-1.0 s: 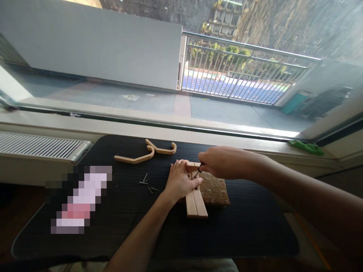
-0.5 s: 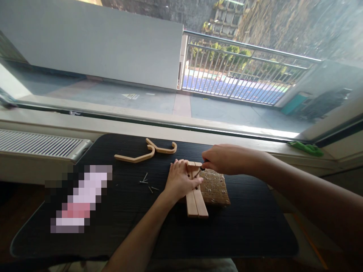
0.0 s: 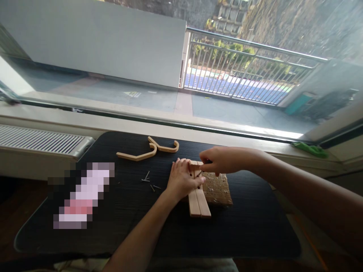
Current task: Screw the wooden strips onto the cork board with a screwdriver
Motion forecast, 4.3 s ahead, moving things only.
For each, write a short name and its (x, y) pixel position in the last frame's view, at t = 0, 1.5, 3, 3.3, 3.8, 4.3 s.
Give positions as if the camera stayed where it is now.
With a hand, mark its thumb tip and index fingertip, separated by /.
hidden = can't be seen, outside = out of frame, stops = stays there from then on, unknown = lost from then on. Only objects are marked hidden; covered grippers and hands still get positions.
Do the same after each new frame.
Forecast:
right hand: (200, 171)/(208, 171) (197, 168)/(205, 170) (205, 167)/(208, 168) (202, 167)/(212, 168) (200, 163)/(213, 169) (213, 164)/(208, 167)

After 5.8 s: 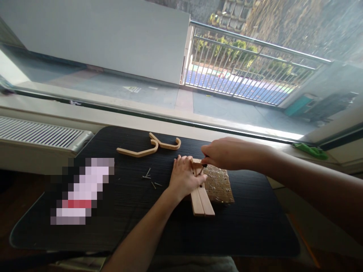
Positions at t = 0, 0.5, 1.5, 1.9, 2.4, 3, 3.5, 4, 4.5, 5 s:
right hand: (204, 161)/(212, 161) (213, 167)/(208, 163) (208, 165)/(211, 164) (202, 165)/(214, 168) (201, 164)/(215, 168) (211, 166)/(211, 166) (207, 167)/(205, 167) (204, 164)/(206, 166) (201, 164)/(208, 164) (200, 162)/(199, 162)

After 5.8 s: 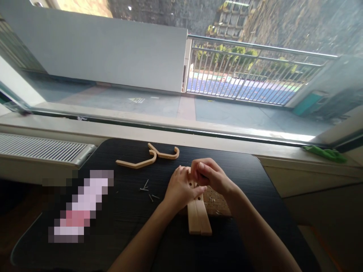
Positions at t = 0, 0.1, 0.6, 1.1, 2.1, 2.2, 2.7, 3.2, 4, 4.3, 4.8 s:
right hand: (197, 162)/(197, 179) (199, 156)/(199, 176) (193, 153)/(190, 171) (204, 150)/(196, 166) (200, 169)/(195, 165) (199, 164)/(198, 164) (197, 161)/(194, 171) (200, 160)/(206, 170) (201, 154)/(206, 167) (203, 151)/(206, 165) (201, 155)/(198, 166)

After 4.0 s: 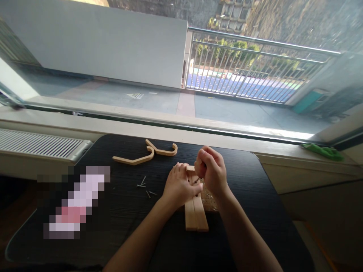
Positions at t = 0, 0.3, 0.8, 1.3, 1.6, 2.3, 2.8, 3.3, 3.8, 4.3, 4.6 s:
right hand: (199, 151)/(203, 164) (201, 148)/(204, 162) (199, 152)/(196, 163) (204, 164)/(196, 158) (199, 165)/(198, 165) (197, 152)/(199, 168) (203, 147)/(199, 162) (201, 152)/(197, 166) (198, 169)/(206, 173) (209, 177)/(208, 176) (212, 171)/(209, 176)

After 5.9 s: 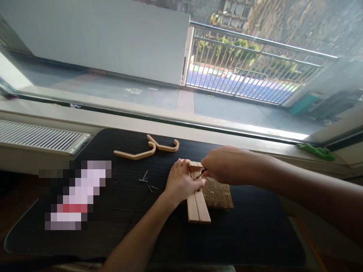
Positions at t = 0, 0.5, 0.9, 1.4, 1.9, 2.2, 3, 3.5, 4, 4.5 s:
left hand: (201, 180)/(193, 169) (201, 179)/(193, 170) (200, 179)/(193, 169) (200, 182)/(192, 159) (198, 141)/(206, 154) (201, 141)/(208, 160) (200, 139)/(205, 161) (196, 139)/(205, 160) (190, 168)/(191, 152) (201, 182)/(195, 164)
right hand: (212, 173)/(217, 179) (206, 171)/(217, 176) (216, 171)/(215, 173) (213, 171)/(215, 175) (213, 171)/(208, 170) (211, 170)/(201, 165) (215, 170)/(203, 170) (213, 172)/(196, 174) (208, 172)/(197, 176) (210, 175)/(198, 173)

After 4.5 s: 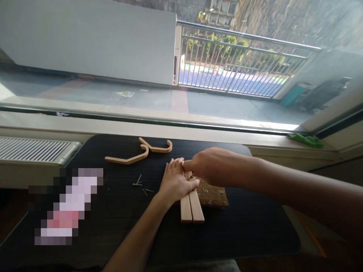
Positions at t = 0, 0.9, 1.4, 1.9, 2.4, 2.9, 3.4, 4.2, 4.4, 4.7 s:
black-handled screwdriver: (193, 173) (196, 169) (194, 171) (194, 170) (198, 166) (196, 171) stops
left hand: (196, 181)/(189, 164) (195, 180)/(189, 167) (188, 170)/(190, 165) (192, 170)/(187, 171) (192, 171)/(190, 169) (191, 170)/(190, 170) (191, 170)/(189, 170) (188, 168)/(189, 166) (188, 175)/(188, 156) (200, 185)/(185, 155)
right hand: (202, 173)/(190, 172) (202, 172)/(202, 172) (201, 170)/(195, 172) (198, 171)/(194, 172) (204, 169)/(203, 170) (203, 170)/(202, 172) (203, 171)/(208, 176) (197, 170)/(204, 174) stops

